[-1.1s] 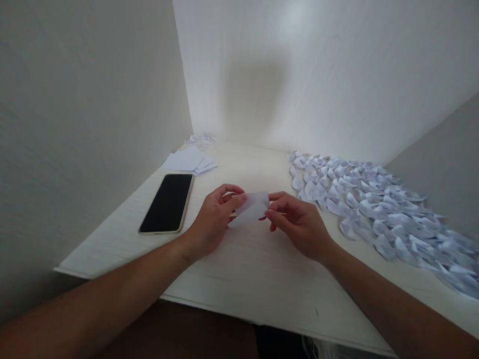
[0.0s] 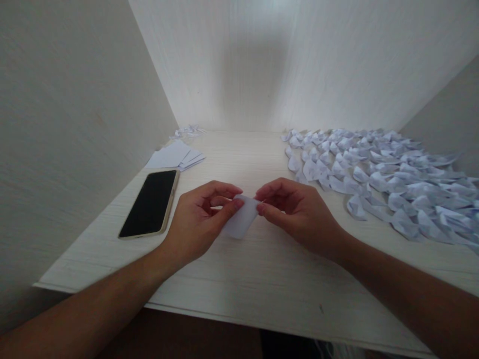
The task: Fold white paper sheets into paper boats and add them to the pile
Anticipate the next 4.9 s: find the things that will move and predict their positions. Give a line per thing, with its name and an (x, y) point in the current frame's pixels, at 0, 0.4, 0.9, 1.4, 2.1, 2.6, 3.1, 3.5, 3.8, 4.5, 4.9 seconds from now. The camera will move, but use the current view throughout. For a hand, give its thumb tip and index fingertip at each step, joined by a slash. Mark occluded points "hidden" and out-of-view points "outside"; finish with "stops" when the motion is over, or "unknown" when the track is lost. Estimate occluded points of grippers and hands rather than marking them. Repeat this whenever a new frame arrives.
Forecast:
small white paper sheet: (242, 217) (242, 220) (245, 216) (244, 212) (248, 213) (249, 213) (248, 220) (248, 238) (252, 244) (247, 241) (237, 215)
left hand: (247, 200)/(242, 194) (249, 202)/(242, 195) (250, 202)/(241, 193) (250, 197)/(238, 192) (249, 203)/(240, 195) (245, 204)/(239, 195) (246, 208)/(247, 201) (256, 211)/(249, 213) (257, 213)/(243, 229) (248, 206)/(238, 221) (228, 187)/(222, 203)
right hand: (252, 208)/(256, 201) (249, 209)/(256, 203) (251, 208)/(258, 199) (248, 211)/(257, 205) (251, 209)/(254, 203) (254, 200)/(253, 207) (253, 204)/(251, 211) (248, 216)/(252, 228) (245, 222)/(256, 233) (245, 229)/(258, 239) (253, 211)/(260, 224)

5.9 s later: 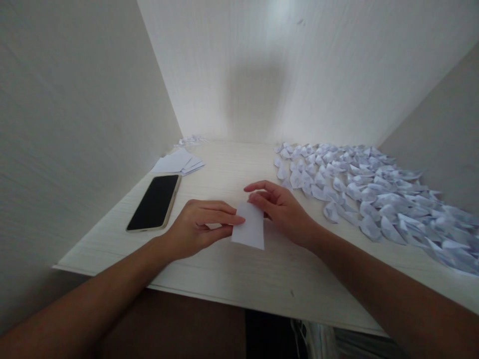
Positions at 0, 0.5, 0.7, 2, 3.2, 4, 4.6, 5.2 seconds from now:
small white paper sheet: (249, 224) (238, 203) (238, 200) (242, 202) (237, 219) (241, 207) (244, 209) (257, 207)
left hand: (235, 224)/(246, 223) (228, 211)/(235, 209) (232, 213)/(236, 211) (239, 203)/(236, 194) (239, 209)/(240, 199) (242, 201)/(231, 185) (253, 213)/(242, 194) (259, 234)/(256, 209)
right hand: (247, 197)/(246, 195) (243, 215)/(237, 211) (241, 212)/(239, 213) (241, 202)/(255, 192) (240, 216)/(244, 227) (240, 205)/(248, 218) (241, 206)/(246, 213) (250, 196)/(253, 204)

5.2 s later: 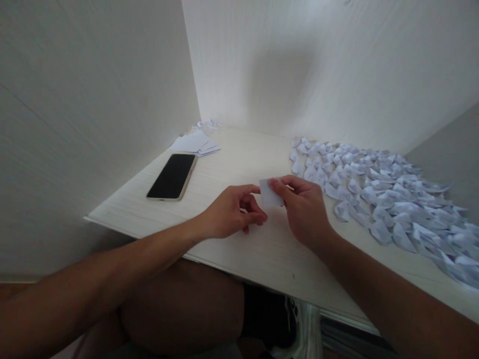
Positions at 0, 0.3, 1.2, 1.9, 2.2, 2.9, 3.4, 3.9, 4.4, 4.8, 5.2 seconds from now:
small white paper sheet: (271, 192) (272, 189) (261, 196) (259, 193) (258, 197) (251, 214) (242, 215) (238, 213) (240, 216) stops
left hand: (269, 218)/(268, 196) (270, 206)/(267, 202) (259, 191)/(259, 182) (257, 191)/(258, 179) (258, 188)/(251, 189) (247, 201)/(245, 195) (240, 204)/(241, 192) (236, 203)/(238, 190) (233, 207)/(243, 209) (230, 209)/(239, 213) (232, 209)/(241, 214)
right hand: (266, 181)/(268, 190) (269, 178)/(272, 186) (265, 179)/(265, 193) (264, 179)/(261, 186) (262, 188)/(256, 183) (249, 211)/(252, 206) (245, 216)/(241, 210) stops

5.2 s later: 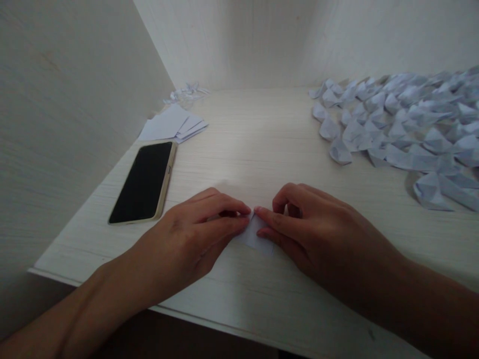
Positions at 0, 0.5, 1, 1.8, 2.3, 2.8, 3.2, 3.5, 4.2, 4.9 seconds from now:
small white paper sheet: (254, 230) (254, 231) (252, 231) (252, 231) (247, 229) (261, 216) (255, 227) (255, 229) (252, 235) (251, 235)
left hand: (238, 223)/(254, 226) (242, 225)/(254, 229) (242, 225)/(251, 234) (239, 245)/(251, 233) (225, 266)/(240, 241) (253, 273)/(257, 236) (249, 275)/(257, 233) (239, 263)/(253, 229) (238, 252)/(254, 228) (236, 266)/(259, 229)
right hand: (261, 224)/(257, 219) (263, 222)/(260, 221) (266, 220)/(260, 223) (266, 221)/(259, 219) (262, 219)/(250, 215) (259, 211)/(256, 191) (261, 213)/(260, 205) (268, 219)/(257, 209) (270, 243)/(254, 239) (264, 246)/(249, 241)

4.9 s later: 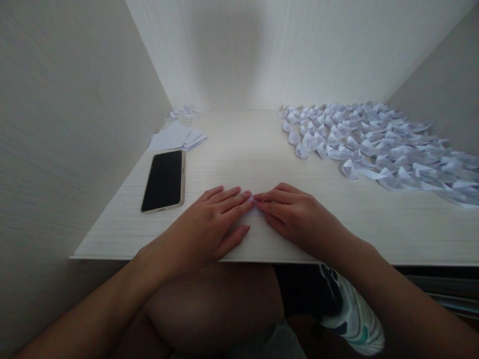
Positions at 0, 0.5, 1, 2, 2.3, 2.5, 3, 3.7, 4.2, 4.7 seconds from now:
small white paper sheet: (253, 205) (253, 204) (252, 206) (253, 211) (257, 221) (287, 184) (268, 170) (246, 153) (244, 158) (245, 158)
left hand: (246, 225)/(257, 201) (249, 230)/(258, 202) (250, 228)/(256, 202) (255, 206)/(255, 196) (265, 220)/(257, 200) (299, 203)/(272, 188) (281, 189)/(270, 156) (255, 164)/(234, 145) (252, 170)/(229, 150) (252, 171)/(230, 152)
right hand: (262, 209)/(252, 210) (263, 205)/(252, 209) (260, 216)/(250, 197) (262, 250)/(264, 214) (266, 241)/(270, 206) (286, 205)/(295, 175) (275, 171)/(267, 160) (251, 160)/(246, 146) (248, 162)/(244, 151) (248, 164)/(245, 150)

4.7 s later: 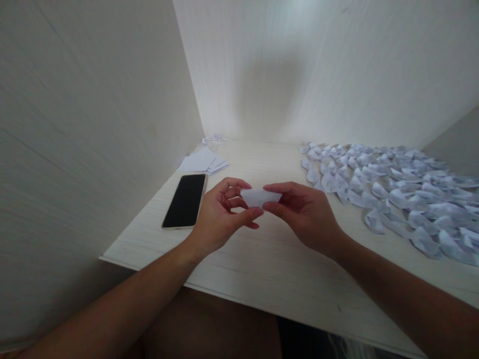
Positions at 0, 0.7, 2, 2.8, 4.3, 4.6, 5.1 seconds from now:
left hand: (265, 212)/(247, 189) (266, 212)/(251, 186) (269, 218)/(253, 196) (265, 205)/(261, 199) (265, 204)/(253, 196) (259, 198)/(242, 192) (261, 201)/(251, 196)
right hand: (262, 204)/(261, 190) (262, 204)/(262, 190) (262, 206)/(260, 191) (265, 208)/(261, 203) (260, 204)/(264, 195) (261, 201)/(265, 196) (259, 203)/(264, 212)

